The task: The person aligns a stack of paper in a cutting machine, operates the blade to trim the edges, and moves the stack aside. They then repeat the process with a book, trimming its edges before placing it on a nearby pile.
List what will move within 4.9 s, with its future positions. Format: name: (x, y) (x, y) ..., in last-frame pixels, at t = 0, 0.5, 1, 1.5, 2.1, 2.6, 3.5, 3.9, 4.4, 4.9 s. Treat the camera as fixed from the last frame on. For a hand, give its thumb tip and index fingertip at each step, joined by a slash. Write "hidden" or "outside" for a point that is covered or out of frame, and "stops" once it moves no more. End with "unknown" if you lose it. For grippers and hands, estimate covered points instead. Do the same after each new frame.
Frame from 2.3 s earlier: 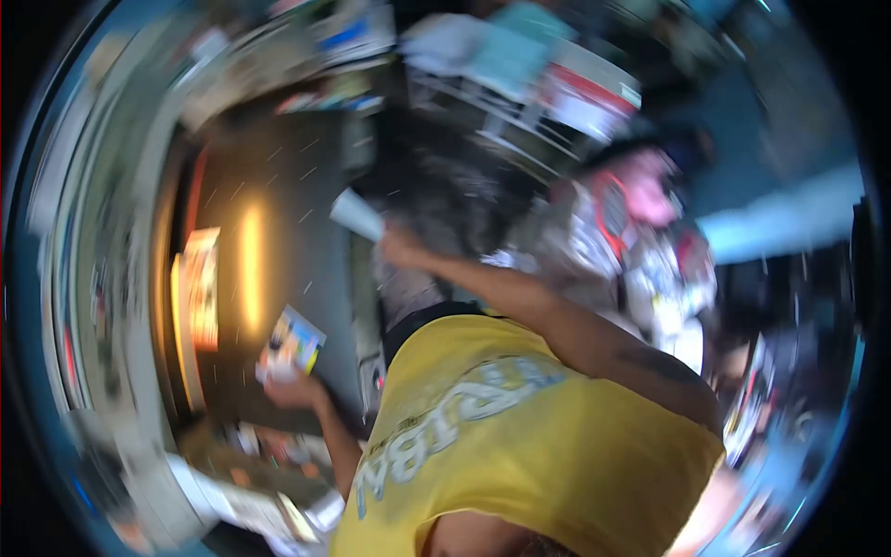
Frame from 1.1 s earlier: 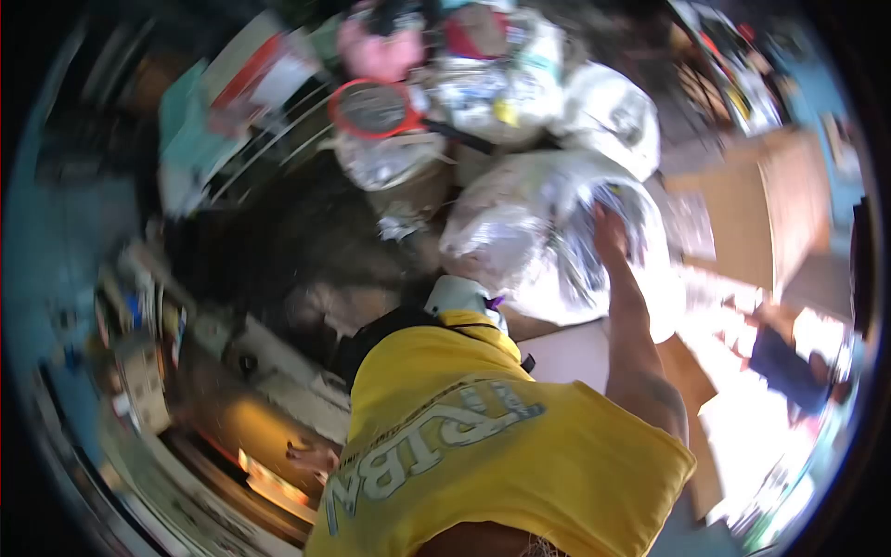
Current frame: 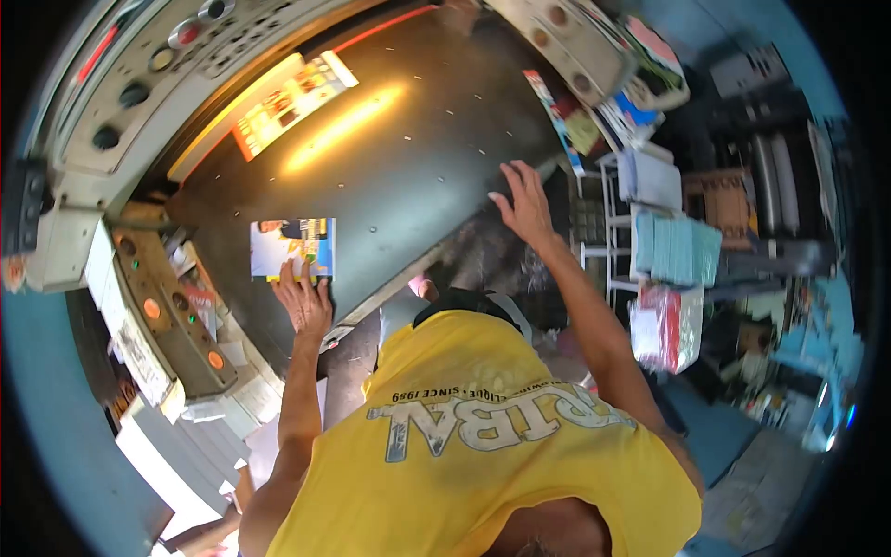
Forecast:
small blue flyer with portrait: (292, 248) (285, 249) (285, 249) (309, 227) (300, 269) stops
red and blue printed flyer: (295, 104) (295, 104) (295, 104) (296, 112) (345, 187) stops
small pale yellow paper stack: (265, 86) (265, 86) (265, 86) (265, 86) (265, 86) (266, 87) (296, 80) (299, 83) (301, 100) (294, 125)
small pale yellow paper stack: (202, 145) (202, 145) (202, 145) (202, 145) (202, 145) (208, 145) (220, 144) (219, 150) (217, 155) (213, 144)
left hand: (323, 281)/(306, 260) (319, 280)/(296, 262) (306, 273)/(281, 259) (307, 229)/(284, 221) (245, 230)/(223, 231) (173, 166)/(170, 170) (191, 154)/(185, 169) (190, 151)/(183, 154) (188, 158)/(185, 160) (206, 170)/(206, 189)
right hand: (496, 197)/(506, 167) (459, 156)/(468, 127) (435, 158)/(436, 123) (303, 143)/(290, 114) (336, 172)/(329, 137) (281, 63)/(296, 52) (331, 54)/(350, 45) (326, 53)/(326, 47) (328, 108)/(339, 95) (299, 81)/(312, 50)

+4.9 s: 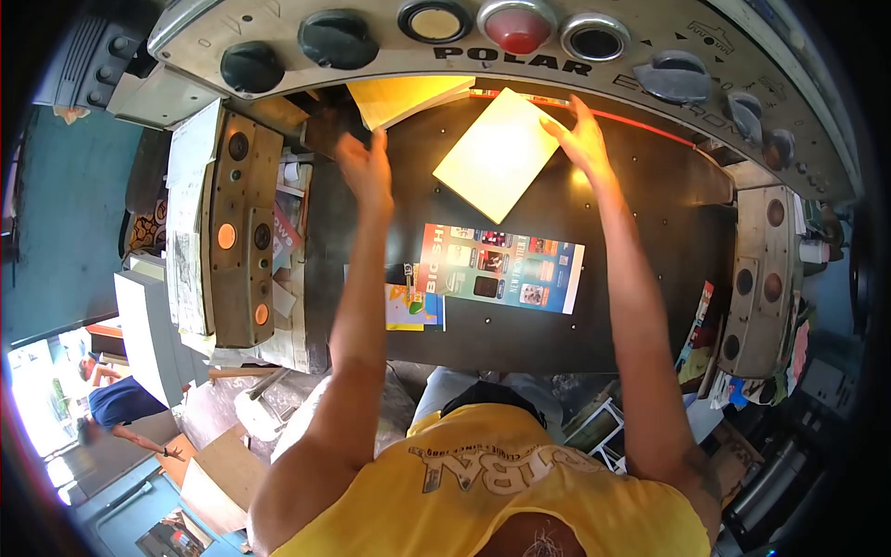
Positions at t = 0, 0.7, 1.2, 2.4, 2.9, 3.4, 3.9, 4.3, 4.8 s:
small pale yellow paper stack: (500, 153) (516, 165) (534, 172) (642, 484) (626, 537) (619, 541) (630, 529) stops
left hand: (381, 129)/(367, 146) (478, 165)/(461, 145) (488, 196)/(476, 148) (655, 468)/(656, 455) (647, 528)/(644, 519) (627, 538)/(626, 528) (619, 531)/(618, 520) (616, 513)/(621, 503) (596, 361)/(592, 345)
right hand: (541, 122)/(574, 96) (556, 154)/(551, 128) (571, 193)/(585, 158) (633, 510)/(637, 498) (607, 555)/(609, 547) (612, 556)/(615, 550) (639, 536)/(647, 529) (645, 538)/(650, 540) (611, 449)/(619, 438)

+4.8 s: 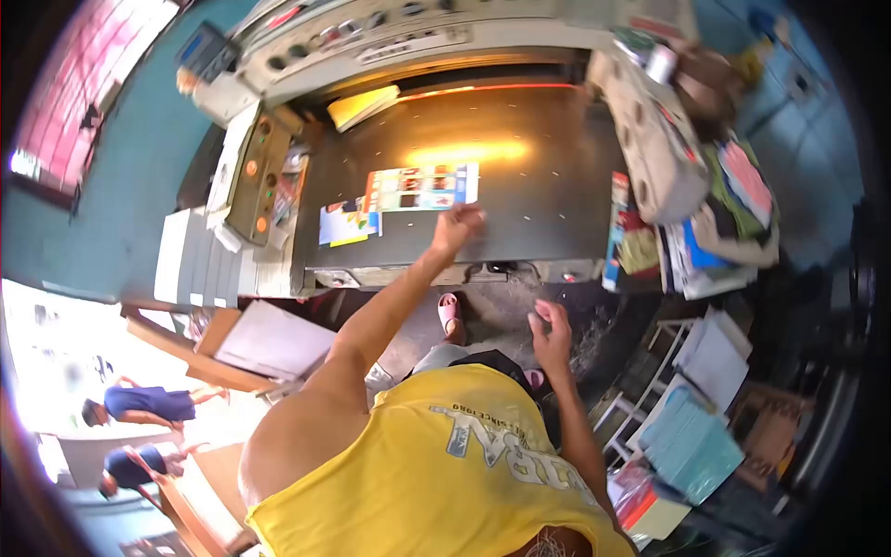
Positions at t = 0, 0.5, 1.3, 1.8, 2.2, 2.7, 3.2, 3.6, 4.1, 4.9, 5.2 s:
small pale yellow paper stack: (362, 106) (360, 106) (377, 124) (424, 124) (521, 173) (556, 223) (644, 498) (668, 538) (667, 529) hidden hidden
left hand: (481, 216)/(479, 209) (340, 123)/(337, 134) (349, 120)/(344, 130) (390, 126)/(387, 107) (488, 170)/(487, 130) (531, 204)/(530, 183) (632, 480)/(636, 469) (656, 529)/(654, 518) (647, 519)/(646, 509) (451, 329)/(445, 319) (361, 325)/(358, 320)
right hand: (537, 316)/(543, 303) (407, 102)/(426, 105) (404, 123)/(412, 122) (437, 118)/(455, 100) (533, 192)/(560, 169) (586, 232)/(610, 222) (661, 509)/(667, 500) (680, 538)/(686, 530) (678, 530)/(682, 523) (596, 371)/(605, 359) (410, 313)/(404, 290)

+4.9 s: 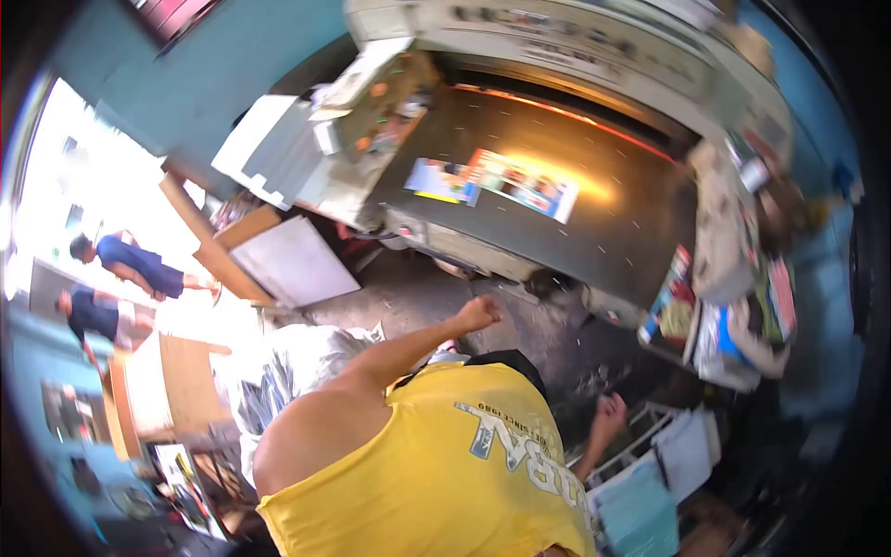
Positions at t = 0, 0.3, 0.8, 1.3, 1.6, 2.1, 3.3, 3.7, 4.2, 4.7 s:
left hand: (499, 318)/(495, 307) (415, 279)/(412, 274) (256, 207)/(268, 213) (235, 156)/(249, 169) (236, 158)/(251, 169) (177, 180)/(180, 174) (198, 181)/(206, 176) (196, 179)/(206, 175) (311, 323)/(313, 326) (315, 357)/(323, 348)
right hand: (603, 409)/(614, 403) (481, 284)/(485, 261) (428, 254)/(419, 239) (368, 206)/(365, 194) (291, 206)/(285, 193) (275, 184)/(271, 170) (185, 116)/(154, 103) (190, 110)/(165, 96) (175, 134)/(157, 120) (151, 154)/(138, 137)

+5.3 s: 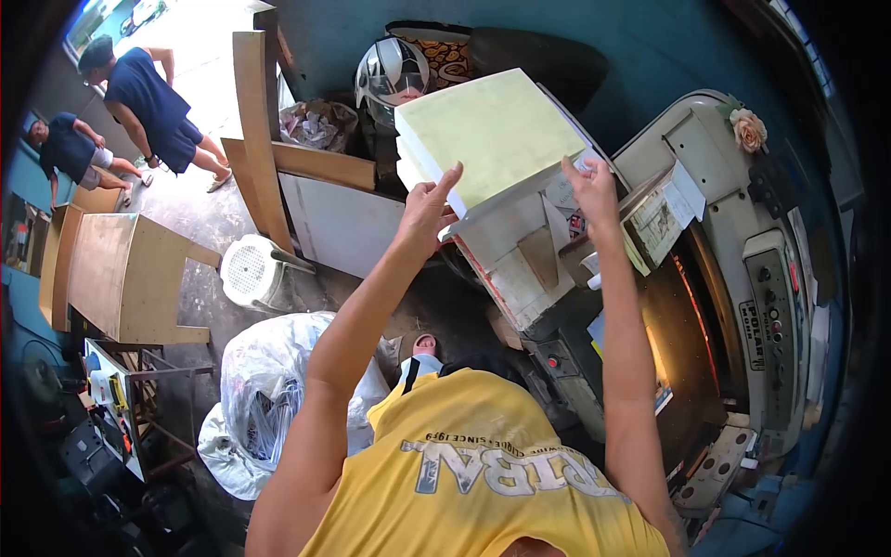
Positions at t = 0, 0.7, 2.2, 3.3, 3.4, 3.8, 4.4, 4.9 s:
red and blue printed flyer: (649, 374) (649, 374) (649, 374) (649, 374) (649, 374) (649, 374) (630, 385) (622, 384)
large pale yellow paper stack: (491, 136) (441, 221) (691, 384) (665, 427) (664, 427) (663, 433) (685, 410) (685, 360)
dark printed paper strip: hidden hidden (693, 267) (708, 330) (704, 339) (698, 421) (688, 429) (688, 429)
left hand: (456, 167)/(450, 186) (371, 272)/(370, 262) (694, 322)/(692, 307) (704, 374)/(709, 352) (700, 368)/(705, 344) (704, 426)/(704, 419) (683, 404)/(669, 405) (679, 323)/(668, 324)
right hand: (564, 160)/(583, 161) (528, 193)/(503, 194) (693, 417)/(688, 409) (658, 460)/(654, 457) (656, 461)/(652, 458) (658, 459)/(655, 456) (685, 438)/(680, 433) (696, 391)/(693, 384)

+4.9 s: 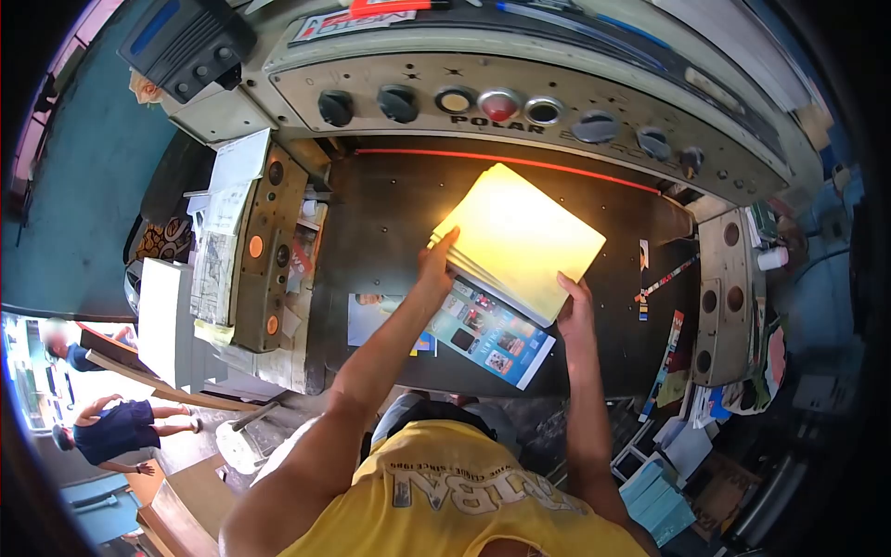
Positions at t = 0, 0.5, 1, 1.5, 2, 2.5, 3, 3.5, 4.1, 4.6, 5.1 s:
large pale yellow paper stack: (518, 242) (440, 181) (433, 155) (413, 152) (437, 191) (408, 179) (408, 170) (390, 167) stops
left hand: (449, 225)/(452, 231) (394, 185)/(386, 186) (393, 146)/(366, 161) (361, 145)/(356, 166) (393, 159)/(387, 160) (368, 175)/(360, 183) (379, 170)/(373, 175) (358, 172)/(362, 185) (374, 182)/(371, 187) (369, 164)/(370, 171) (372, 175)/(368, 185)
right hand: (563, 273)/(559, 260) (500, 195)/(505, 196) (493, 155)/(500, 151) (467, 149)/(471, 148) (479, 219)/(471, 223) (398, 195)/(400, 198) (441, 199)/(442, 202) (427, 179)/(432, 178) (427, 195)/(449, 206) (418, 187)/(425, 184) (430, 198)/(444, 191)

